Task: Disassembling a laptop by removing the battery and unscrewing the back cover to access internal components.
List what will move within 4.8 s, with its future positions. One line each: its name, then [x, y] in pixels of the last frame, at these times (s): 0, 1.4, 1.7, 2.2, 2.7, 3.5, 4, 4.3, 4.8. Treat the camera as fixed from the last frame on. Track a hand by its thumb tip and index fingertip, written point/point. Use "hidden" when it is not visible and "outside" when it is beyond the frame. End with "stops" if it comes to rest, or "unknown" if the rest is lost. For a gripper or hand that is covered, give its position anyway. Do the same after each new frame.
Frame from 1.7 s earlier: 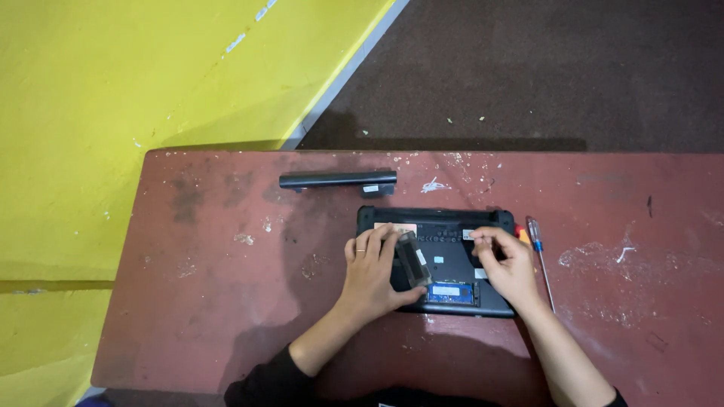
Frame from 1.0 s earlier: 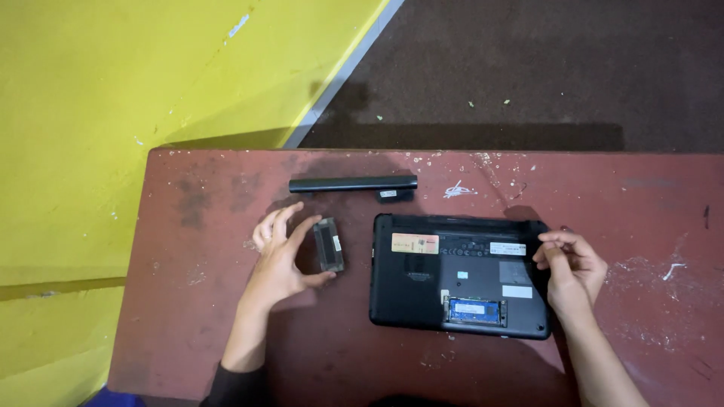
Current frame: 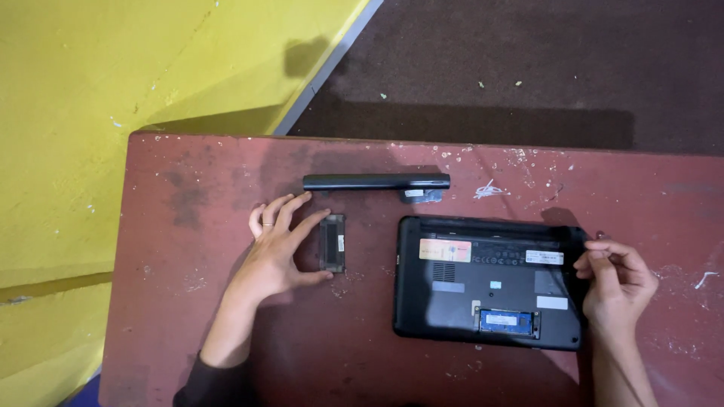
blue RAM module: [505, 322] [505, 322] [505, 322] [505, 322] [505, 322] [505, 322] [512, 318] [507, 299] [481, 290]
left hand: [329, 281]/[328, 215] [480, 342]/[490, 330] [478, 342]/[489, 328] [477, 344]/[489, 326] [485, 354]/[499, 340] [520, 343]/[518, 317] [513, 323]/[514, 314] [522, 307]/[519, 300] [478, 301]/[489, 281]
right hand: [597, 250]/[593, 245] [532, 324]/[531, 299] [529, 322]/[524, 298] [528, 322]/[522, 299] [545, 335]/[524, 317] [554, 325]/[529, 315] [550, 319]/[531, 312] [550, 314]/[536, 307] [547, 313]/[533, 307]

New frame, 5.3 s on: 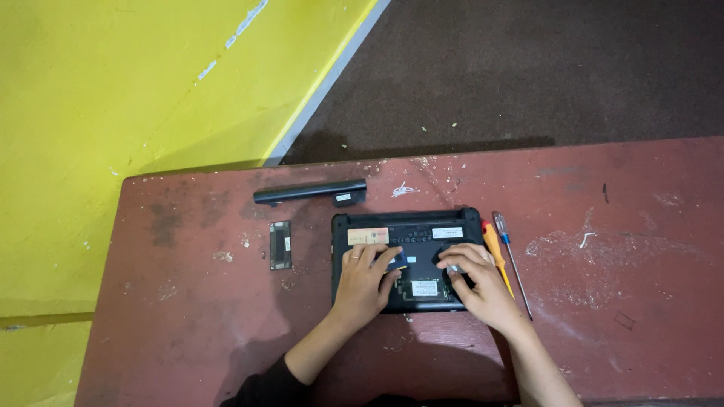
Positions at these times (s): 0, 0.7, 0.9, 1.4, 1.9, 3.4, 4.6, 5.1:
blue RAM module: [395, 260] [392, 265] [375, 267] [365, 268] [365, 272] [283, 246] stops
left hand: [398, 271]/[400, 250] [391, 281]/[395, 260] [376, 285]/[388, 267] [372, 296]/[370, 266] [354, 302]/[371, 244] [286, 267]/[281, 226] [397, 316]/[362, 248] [405, 316]/[359, 251]
right hand: [451, 274]/[438, 269] [450, 273]/[437, 270] [451, 274]/[437, 270] [451, 272]/[439, 270] [448, 273]/[440, 278] [466, 256]/[456, 260] [504, 274]/[503, 264] [479, 271]/[494, 253]

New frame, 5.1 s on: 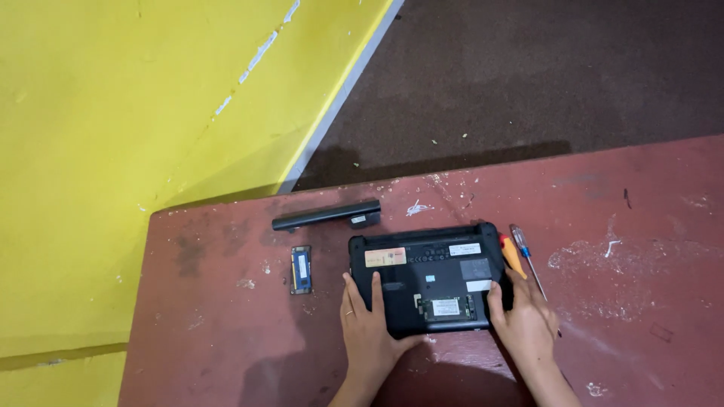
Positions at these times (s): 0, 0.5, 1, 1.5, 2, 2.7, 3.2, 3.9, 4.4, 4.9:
black HP laptop: [428, 279] [427, 280] [427, 280] [418, 283] [413, 271] [393, 278] [392, 294] [408, 288] stops
right hand: [496, 288]/[510, 269] [502, 284]/[509, 273] [488, 264]/[490, 277] [466, 269]/[498, 281] [472, 287]/[465, 282] [423, 378]/[412, 307] [459, 352]/[426, 311] [447, 344]/[438, 305] [448, 340]/[441, 300] [401, 359]/[391, 314]

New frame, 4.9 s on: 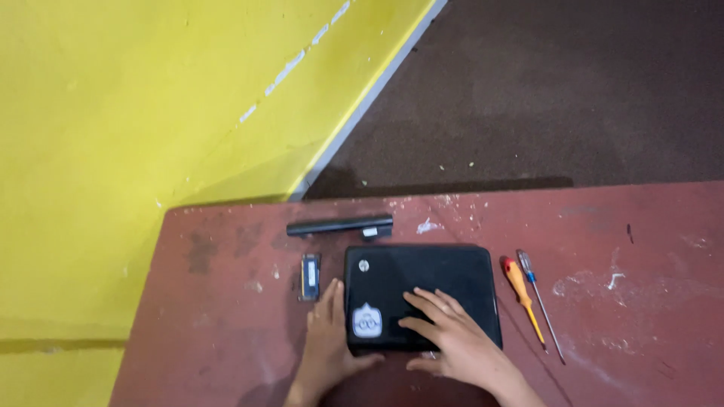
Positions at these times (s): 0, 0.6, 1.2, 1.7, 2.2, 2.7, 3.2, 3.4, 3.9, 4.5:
left hand: [383, 363]/[341, 287] [383, 359]/[346, 289] [384, 353]/[342, 286] [385, 354]/[338, 286] [384, 349]/[323, 283] [365, 336]/[345, 289] [375, 340]/[339, 282] [382, 333]/[350, 287] [368, 336]/[343, 290] [335, 278]/[357, 277]
right hand: [409, 369]/[402, 322] [432, 358]/[428, 313] [421, 355]/[416, 294] [416, 349]/[422, 318] [417, 346]/[425, 318] [432, 335]/[431, 319] [441, 342]/[437, 308] [451, 334]/[455, 309] [555, 306]/[528, 286] [509, 283]/[502, 267]

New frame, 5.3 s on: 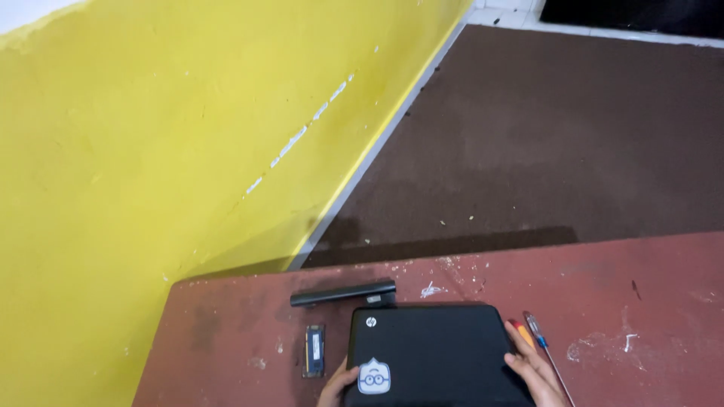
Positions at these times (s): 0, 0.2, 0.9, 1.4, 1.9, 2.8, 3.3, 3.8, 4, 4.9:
black HP laptop: [434, 358] [437, 357] [430, 357] [432, 369] [430, 371] [424, 367] [427, 368] [430, 369] [430, 379] [431, 377]
left hand: [361, 368]/[367, 349] [364, 366]/[370, 347] [361, 397]/[359, 343] [360, 400]/[352, 373] [364, 403]/[355, 371] [326, 385]/[343, 357] unknown
right hand: [509, 354]/[507, 323] [512, 350]/[509, 324] [514, 372]/[500, 337] [541, 380]/[530, 364] [544, 380]/[530, 366] [535, 386]/[518, 382] unknown

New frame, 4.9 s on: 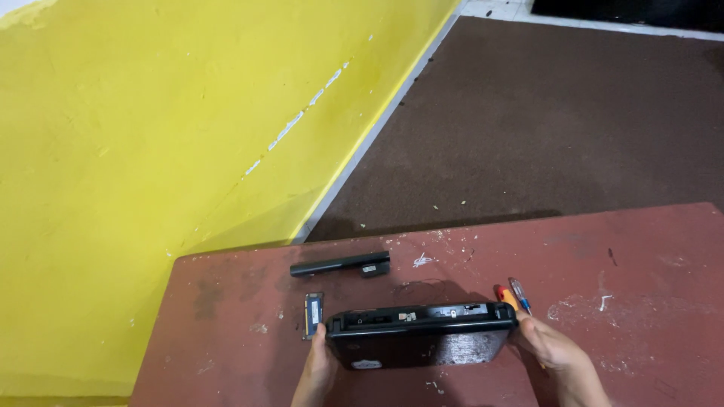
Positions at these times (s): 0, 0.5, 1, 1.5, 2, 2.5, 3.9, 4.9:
orange and red screwdriver: [509, 301] [509, 301] [509, 301] [509, 301] [509, 301] [509, 301] [519, 317] [500, 315]
left hand: [321, 324]/[347, 314] [318, 330]/[345, 317] [337, 356]/[353, 339] [359, 351]/[357, 343] [359, 351]/[357, 337] [360, 351]/[351, 336] [323, 351]/[349, 337] [356, 335]/[348, 312]
right hand: [526, 320]/[491, 318] [521, 341]/[486, 319] [508, 351]/[476, 327] [508, 365]/[476, 342] [520, 369]/[510, 346] [518, 345]/[517, 341] [506, 304]/[501, 283] [509, 335]/[547, 328]

